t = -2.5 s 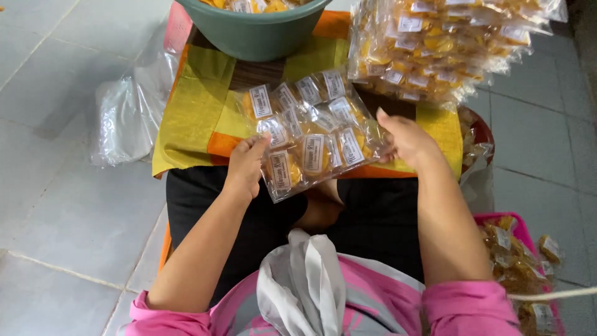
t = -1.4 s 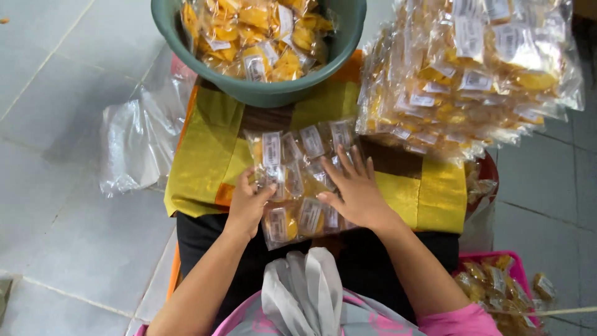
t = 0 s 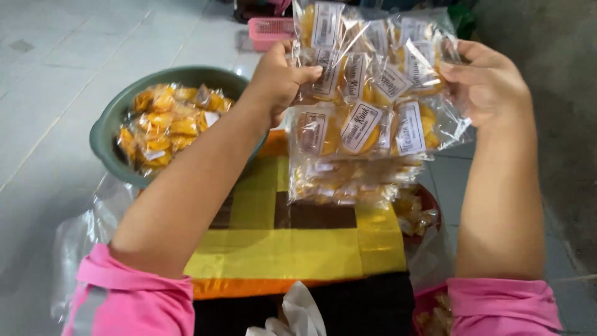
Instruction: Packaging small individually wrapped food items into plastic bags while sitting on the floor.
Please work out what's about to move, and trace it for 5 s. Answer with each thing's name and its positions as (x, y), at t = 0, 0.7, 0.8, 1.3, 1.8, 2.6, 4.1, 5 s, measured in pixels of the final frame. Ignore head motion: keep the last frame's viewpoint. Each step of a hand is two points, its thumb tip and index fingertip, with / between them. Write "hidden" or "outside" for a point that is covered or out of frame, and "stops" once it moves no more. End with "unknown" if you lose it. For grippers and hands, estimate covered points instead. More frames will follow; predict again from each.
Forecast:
clear bag filled with wrapped yellow snacks: (373, 82) (368, 106) (364, 111) stops
left hand: (316, 72)/(303, 47) (311, 89)/(299, 48) (322, 79)/(312, 44) (351, 94)/(345, 70) (355, 95)/(346, 77) (354, 95)/(346, 80) (360, 97)/(346, 77) (337, 155)/(328, 107)
right hand: (448, 70)/(440, 47) (423, 94)/(422, 70) (423, 75)/(432, 54) (358, 82)/(362, 68) (361, 87)/(364, 76) (360, 87)/(362, 80) (364, 87)/(362, 79) (358, 162)/(352, 124)

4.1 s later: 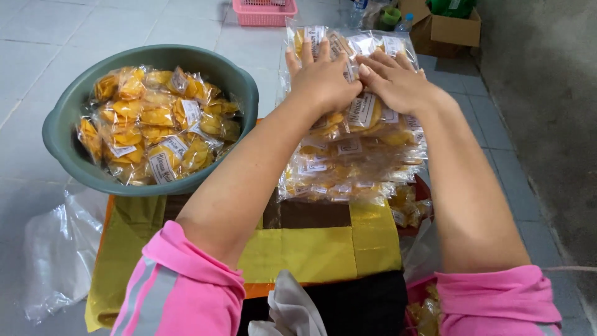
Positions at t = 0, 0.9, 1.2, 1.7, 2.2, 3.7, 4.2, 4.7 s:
empty clear plastic bag: hidden hidden hidden hidden hidden (411, 254) (425, 263) (423, 267)
left hand: (357, 81)/(341, 55) (329, 158)/(320, 103) (259, 255)/(244, 222) (185, 271)/(176, 254) (109, 249)/(77, 244) (124, 269)/(117, 263) (411, 271)/(418, 251) (407, 243)/(406, 244)
right hand: (362, 70)/(360, 58) (357, 186)/(350, 135) (238, 267)/(233, 250) (181, 272)/(181, 258) (151, 287)/(149, 269) (405, 258)/(415, 258) (423, 265)/(422, 268) (443, 264)/(438, 273)

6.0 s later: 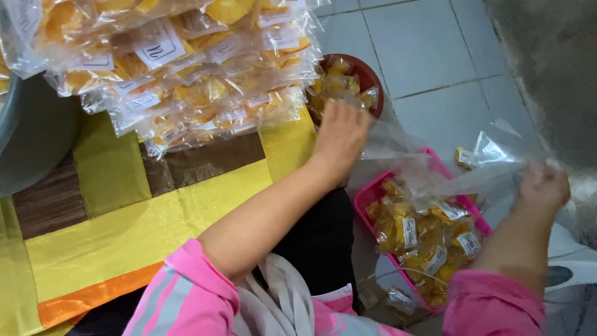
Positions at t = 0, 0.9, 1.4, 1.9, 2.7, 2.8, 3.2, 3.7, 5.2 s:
empty clear plastic bag: (457, 168) (470, 112) (511, 86) (181, 195) (167, 199) (165, 202) (142, 203) (132, 216) (181, 211)
left hand: (352, 135)/(358, 111) (352, 160)/(349, 147) (361, 204)/(363, 167) (85, 214)/(162, 198) (45, 229)/(49, 221) (34, 233)/(40, 226) outside (116, 278)/(113, 265) (174, 209)/(111, 172)
right hand: (566, 168)/(556, 168) (566, 101)/(552, 97) (581, 115)/(569, 120) outside (235, 226)/(244, 135) (248, 235)/(249, 151) (249, 187)/(254, 154) (261, 167)/(260, 147) (178, 196)/(169, 154)

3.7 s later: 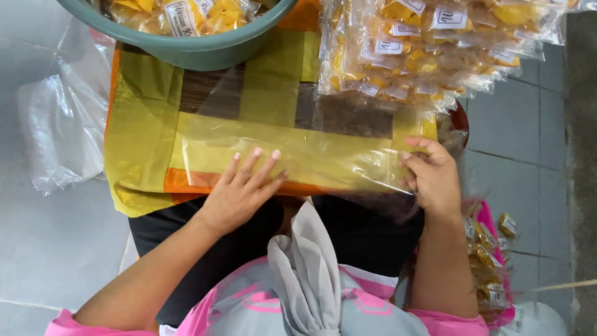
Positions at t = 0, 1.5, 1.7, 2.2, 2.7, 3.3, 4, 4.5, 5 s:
empty clear plastic bag: (300, 149) (324, 164) (338, 162) (251, 164) (289, 162) (334, 160) (276, 164) (287, 166) (321, 156)
left hand: (274, 188)/(287, 175) (323, 159)/(294, 113) (333, 160)/(313, 114) (252, 159)/(219, 118) (283, 159)/(249, 116) (335, 149)/(315, 107) (268, 154)/(237, 111) (270, 152)/(245, 114) (308, 146)/(283, 99)
right hand: (404, 155)/(408, 142) (326, 152)/(338, 120) (340, 152)/(357, 122) (262, 151)/(269, 113) (294, 153)/(308, 117) (340, 152)/(356, 122) (276, 152)/(294, 112) (307, 151)/(335, 123) (351, 148)/(372, 116)

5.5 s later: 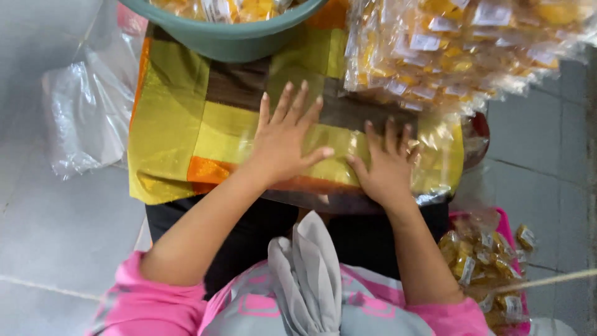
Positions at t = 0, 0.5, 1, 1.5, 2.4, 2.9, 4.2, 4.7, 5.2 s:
empty clear plastic bag: (350, 149) (331, 163) (332, 170) (399, 121) (298, 171) (313, 165) (302, 155) (362, 175) (255, 167)
left hand: (327, 151)/(314, 98) (324, 179)/(309, 131) (258, 119)/(250, 108) (240, 114)/(233, 101) (315, 180)/(297, 136) (322, 167)/(310, 136) (288, 148)/(265, 99) (353, 158)/(333, 106) (247, 154)/(210, 109)
right hand: (345, 159)/(365, 126) (353, 158)/(365, 129) (414, 150)/(420, 149) (520, 164)/(554, 145) (398, 192)/(389, 169) (322, 158)/(338, 125) (330, 142)/(356, 113) (394, 158)/(420, 133) (290, 142)/(313, 110)

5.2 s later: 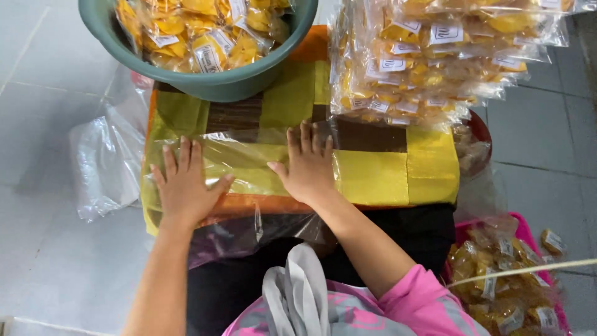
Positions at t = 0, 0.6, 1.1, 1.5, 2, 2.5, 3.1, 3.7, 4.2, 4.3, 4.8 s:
empty clear plastic bag: (244, 191) (365, 212) (342, 202) (408, 112) (312, 181) (294, 189) (342, 191) (264, 190) (260, 193) (236, 193) (368, 191)
left hand: (235, 180)/(200, 144) (327, 170)/(299, 140) (279, 139)/(273, 134) (262, 128)/(260, 126) (242, 227)/(247, 178) (325, 192)/(306, 148) (361, 191)/(353, 144) (263, 163)/(231, 150) (253, 156)/(215, 123) (224, 158)/(183, 130) (343, 169)/(315, 132)
right hand: (274, 165)/(292, 133) (399, 192)/(417, 164) (428, 165)/(430, 162) (557, 153)/(574, 149) (408, 222)/(406, 213) (383, 208)/(389, 158) (369, 168)/(384, 143) (297, 157)/(314, 126) (304, 159)/(325, 135) (273, 160)/(297, 139) (395, 169)/(417, 147)

